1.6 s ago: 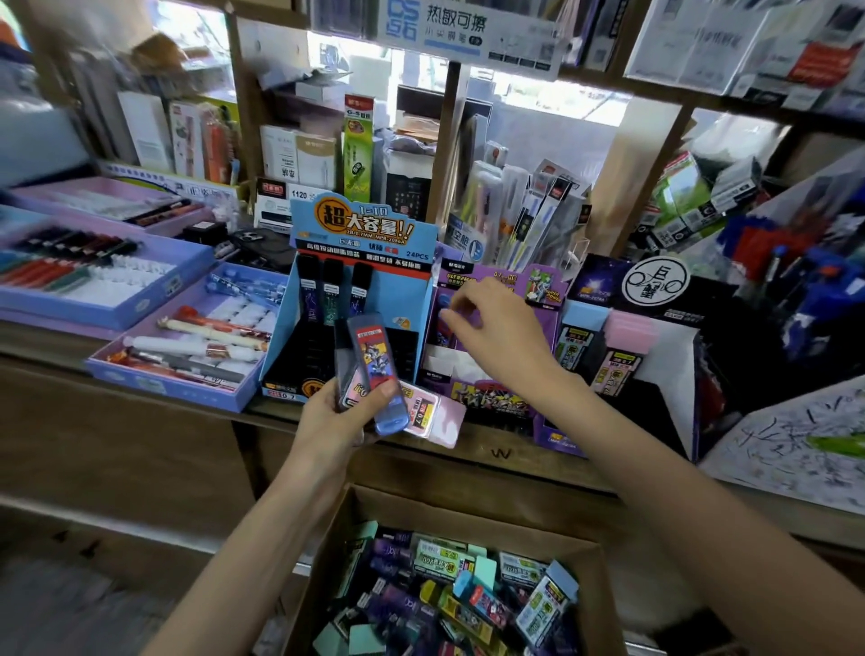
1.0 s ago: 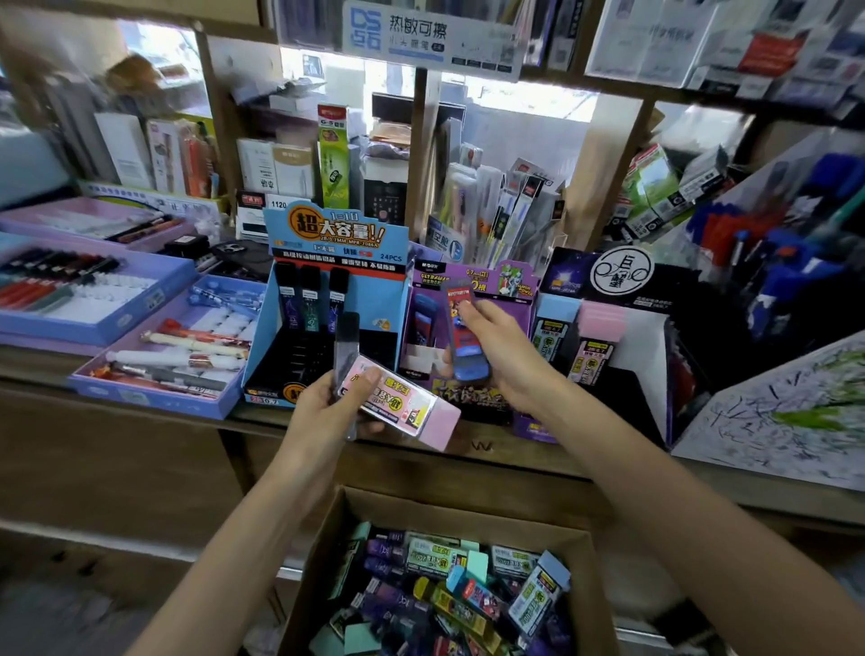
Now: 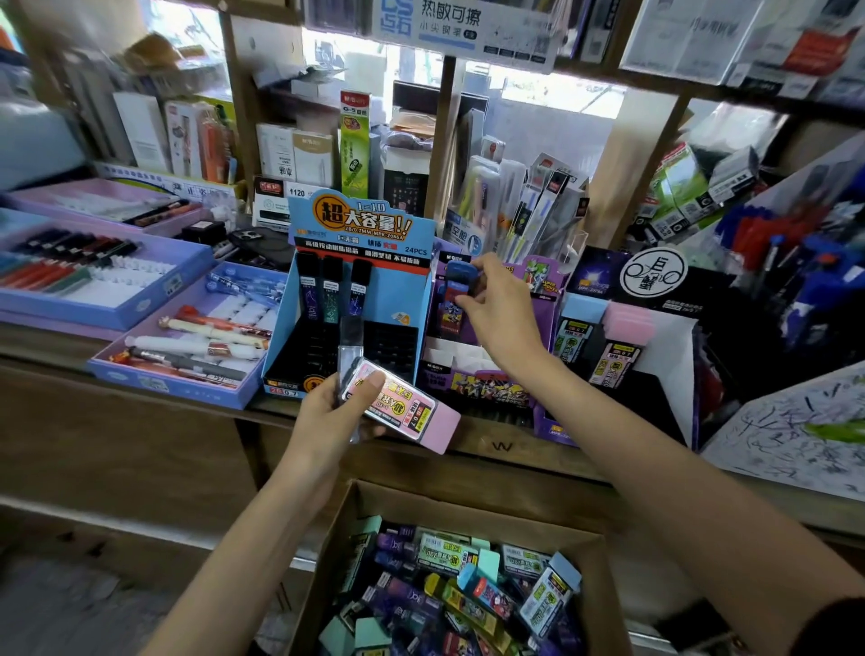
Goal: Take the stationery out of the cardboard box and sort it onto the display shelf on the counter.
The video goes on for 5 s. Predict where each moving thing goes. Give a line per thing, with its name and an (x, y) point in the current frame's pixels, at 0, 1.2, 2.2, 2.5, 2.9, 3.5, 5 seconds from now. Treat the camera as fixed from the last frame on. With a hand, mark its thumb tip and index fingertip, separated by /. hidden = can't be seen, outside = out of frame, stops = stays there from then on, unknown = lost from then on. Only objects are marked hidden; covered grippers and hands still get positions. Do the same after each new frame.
blue lead case with red cartoon label: (456, 298) (446, 318) stops
pink-capped wide lead case: (401, 404) (609, 372) (621, 358) stops
dark red lead tube with black cap: (350, 360) (514, 380) (522, 395) (500, 368) (404, 311) (372, 299) (369, 298)
left hand: (378, 376)/(385, 379) (535, 364)/(548, 385) (538, 398)/(535, 399) (515, 370)/(510, 368) (359, 361)/(339, 323) (326, 391)/(325, 366) outside
right hand: (457, 296)/(466, 273) (669, 357)/(661, 348) (636, 332)/(639, 323) (528, 316)/(525, 313) (424, 264)/(422, 263) (374, 267)/(377, 260) outside

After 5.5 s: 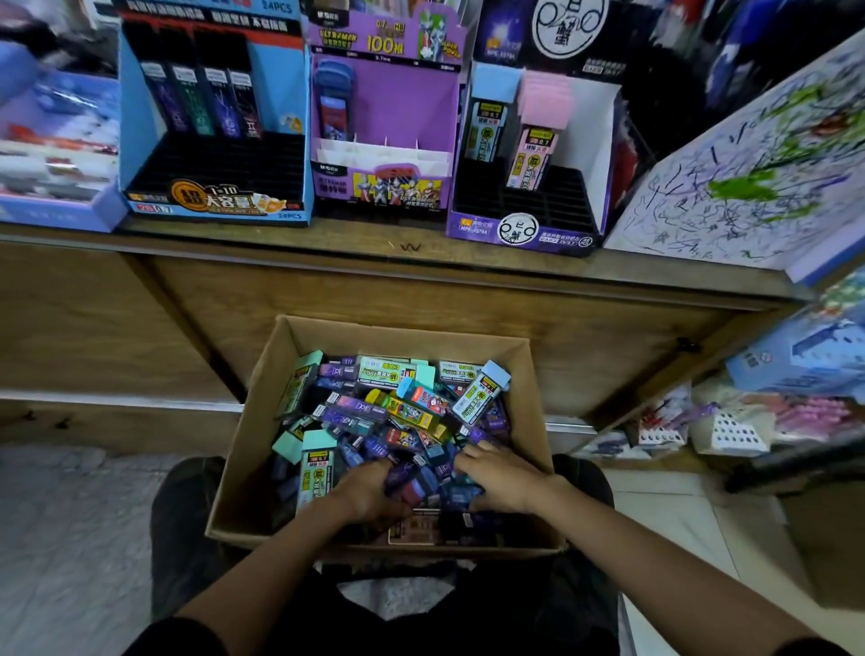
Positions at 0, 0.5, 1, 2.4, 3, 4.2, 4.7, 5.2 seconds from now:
teal lead tube with black cap: hidden hidden hidden (499, 193) (424, 76) (256, 83) stops
light blue lead tube with black cap: hidden hidden (461, 413) (414, 191) (287, 112) (148, 137) (189, 126) (283, 84)
purple lead tube with black cap: hidden hidden (437, 400) hidden hidden hidden (171, 80) (158, 92)
blue lead case with red cartoon label: hidden hidden (387, 397) (387, 192) (256, 115) (118, 143) (147, 138) (127, 128)
purple lead tube with black cap: hidden hidden (374, 391) (369, 178) (234, 107) (92, 131) (124, 132) (91, 100)
left hand: (408, 509)/(396, 474) (383, 493)/(376, 484) (384, 416)/(388, 415) (413, 220)/(405, 204) (289, 150)/(286, 134) (147, 160)/(173, 163) (184, 156)/(195, 148) (140, 123)/(164, 123)
right hand: (466, 499)/(457, 464) (465, 502)/(456, 467) (440, 413)/(442, 402) (498, 207)/(488, 169) (433, 64)/(441, 39) (258, 61)/(258, 38) (162, 102)/(183, 136) (258, 57)/(264, 98)

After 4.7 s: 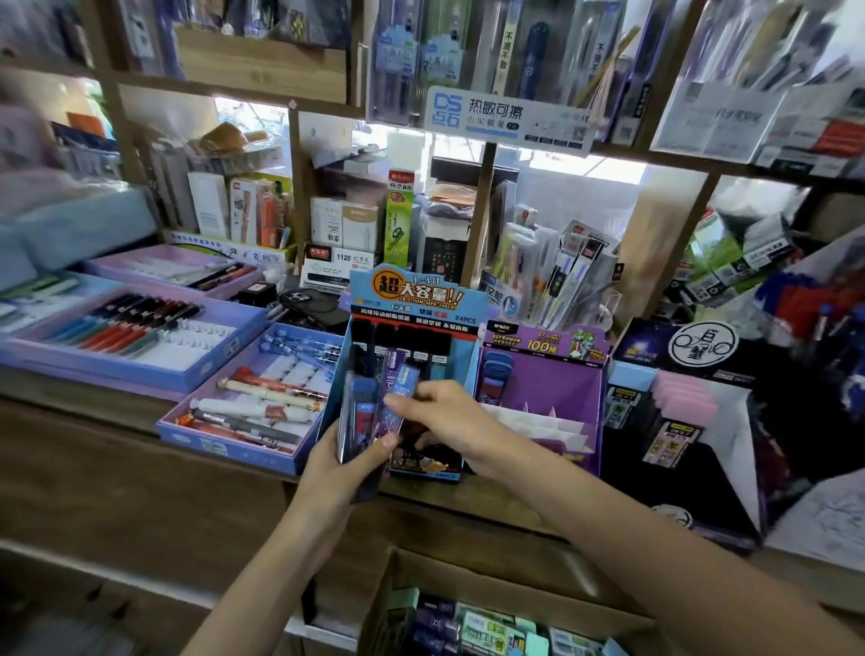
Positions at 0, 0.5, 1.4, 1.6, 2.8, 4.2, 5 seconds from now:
light blue lead tube with black cap: (395, 408) (470, 381) (456, 352) (459, 365) hidden hidden hidden
purple lead tube with black cap: (391, 376) (385, 390) (376, 396) (378, 397) (396, 400) (379, 353) (361, 353)
blue lead case with red cartoon label: (362, 417) (355, 415) (347, 421) (349, 423) (367, 422) (279, 432) (288, 442)
purple lead tube with black cap: (347, 413) (339, 396) (333, 400) (335, 401) (350, 399) (251, 403) (260, 407)
left hand: (391, 439)/(389, 419) (371, 418)/(378, 407) (366, 427)/(369, 415) (366, 428)/(371, 415) (383, 430)/(387, 416) (279, 421)/(295, 426) (285, 424)/(302, 423)
right hand: (384, 395)/(384, 412) (457, 364)/(451, 387) (457, 332)/(462, 311) (453, 346)/(457, 324) (423, 357)/(419, 369) (379, 344)/(382, 334) (359, 338)/(371, 348)

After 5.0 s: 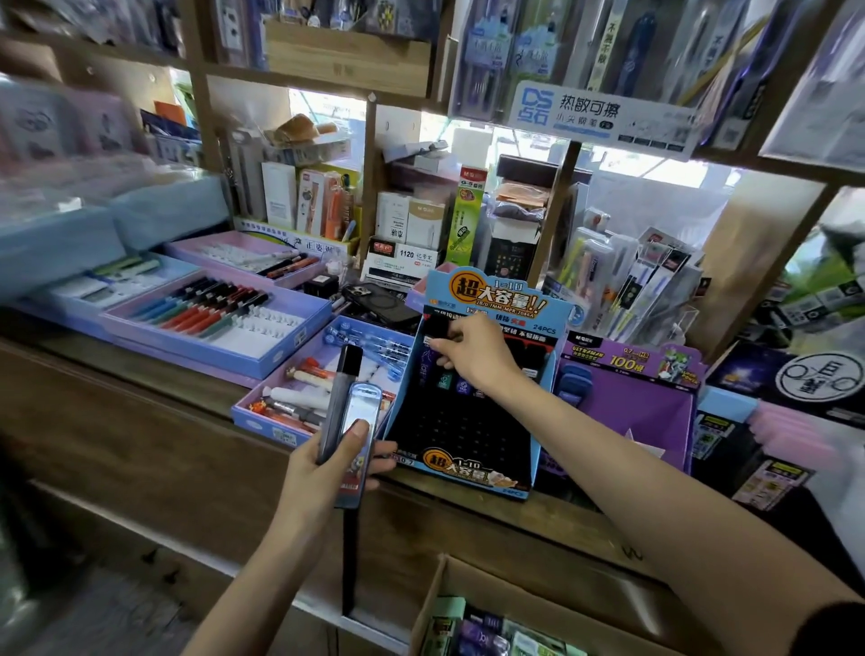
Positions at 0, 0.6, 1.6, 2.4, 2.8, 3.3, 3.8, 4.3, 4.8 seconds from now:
blue lead case with red cartoon label: (357, 440) (370, 443) (581, 371) (566, 390) stops
purple lead tube with black cap: (337, 403) (353, 408) (499, 434) (504, 427) (492, 387) (450, 365) (443, 371) stops
left hand: (363, 422)/(374, 422) (378, 431)/(389, 425) (500, 457)/(508, 467) (504, 454)/(506, 433) (469, 416)/(461, 389) (407, 436)/(382, 409) (403, 432)/(384, 409) (489, 617)/(494, 596) outside
right hand: (430, 339)/(440, 350) (426, 355)/(444, 377) (620, 357)/(627, 351) (583, 379)/(592, 387) (507, 357)/(502, 354) (451, 349)/(462, 356) (442, 361)/(470, 381) (600, 628)/(593, 624) outside

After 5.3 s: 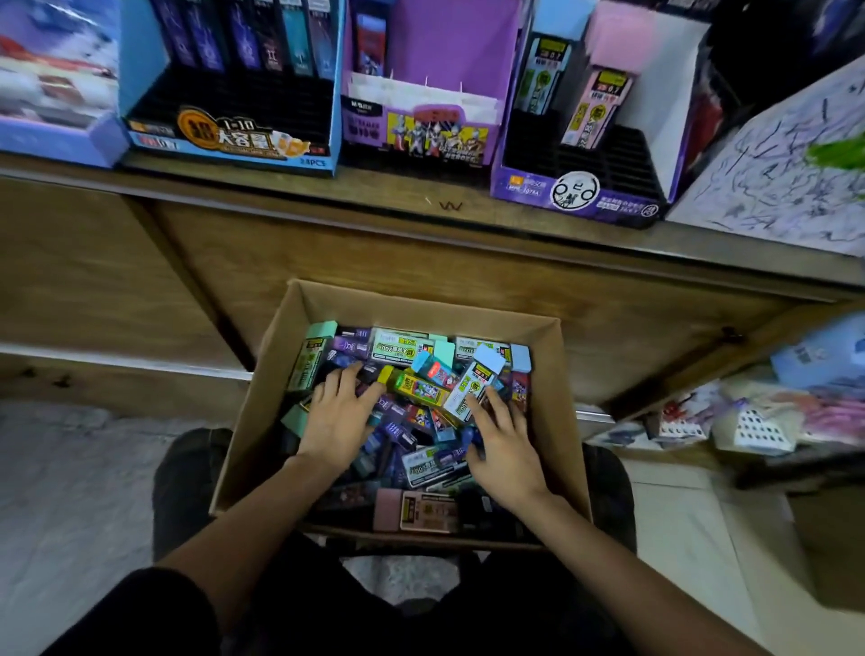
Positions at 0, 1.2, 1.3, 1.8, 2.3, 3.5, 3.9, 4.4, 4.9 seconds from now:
yellow lead case: (414, 387) (414, 390) (415, 386) (406, 300) (421, 15) (411, 22) stops
pink-purple lead tube with black cap: hidden hidden hidden hidden hidden hidden hidden (363, 140) (348, 46)
teal lead tube with black cap: hidden hidden hidden hidden hidden hidden hidden (355, 109) (263, 108)
purple lead tube with black cap: hidden hidden hidden hidden hidden hidden hidden (336, 74) (220, 56)
left hand: (370, 416)/(379, 376) (354, 356)/(356, 367) (372, 363)/(366, 364) (404, 280)/(399, 276) (331, 92)/(335, 108) (300, 40)/(335, 65) (382, 208)/(365, 113) (373, 127)/(389, 144) (253, 90)/(297, 117)
right hand: (469, 441)/(469, 390) (417, 404)/(437, 381) (417, 401)/(435, 386) (404, 301)/(419, 296) outside (352, 118)/(337, 149) (387, 135)/(390, 175) outside/(396, 66) outside

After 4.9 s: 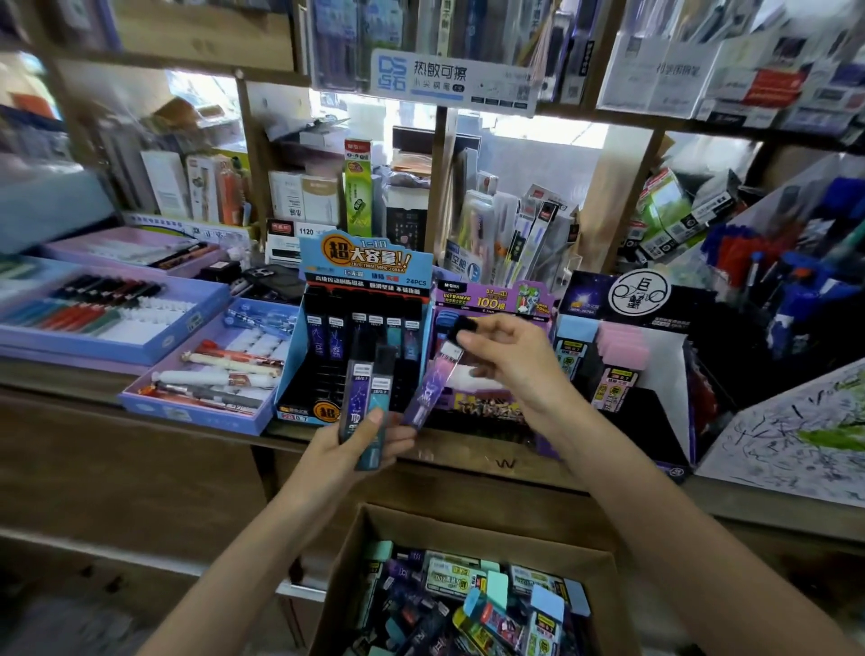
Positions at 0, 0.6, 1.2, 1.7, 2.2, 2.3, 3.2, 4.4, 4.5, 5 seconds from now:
pink-purple lead tube with black cap: (438, 375) (362, 325) (358, 331) stops
teal lead tube with black cap: (377, 408) (290, 427) (294, 430) (318, 401) (385, 312) (380, 316) (372, 341) stops
purple lead tube with black cap: (358, 385) (272, 401) (275, 400) (291, 375) (293, 379) (289, 381) (347, 354) (393, 339) stops
left hand: (378, 411)/(398, 412) (288, 422)/(309, 420) (296, 423)/(315, 427) (319, 398)/(328, 393) (301, 390)/(316, 380) (298, 391)/(304, 384) (342, 366)/(360, 370) (362, 416)/(352, 376) (352, 413)/(351, 386) (422, 627)/(416, 582)
right hand: (458, 339)/(463, 333) (361, 304)/(365, 293) (359, 306)/(366, 293) (343, 322)/(346, 352) (395, 292)/(394, 286) (384, 300)/(386, 294) (357, 301)/(357, 311) (396, 317)/(412, 321) (401, 325)/(409, 331) outside/(522, 642)

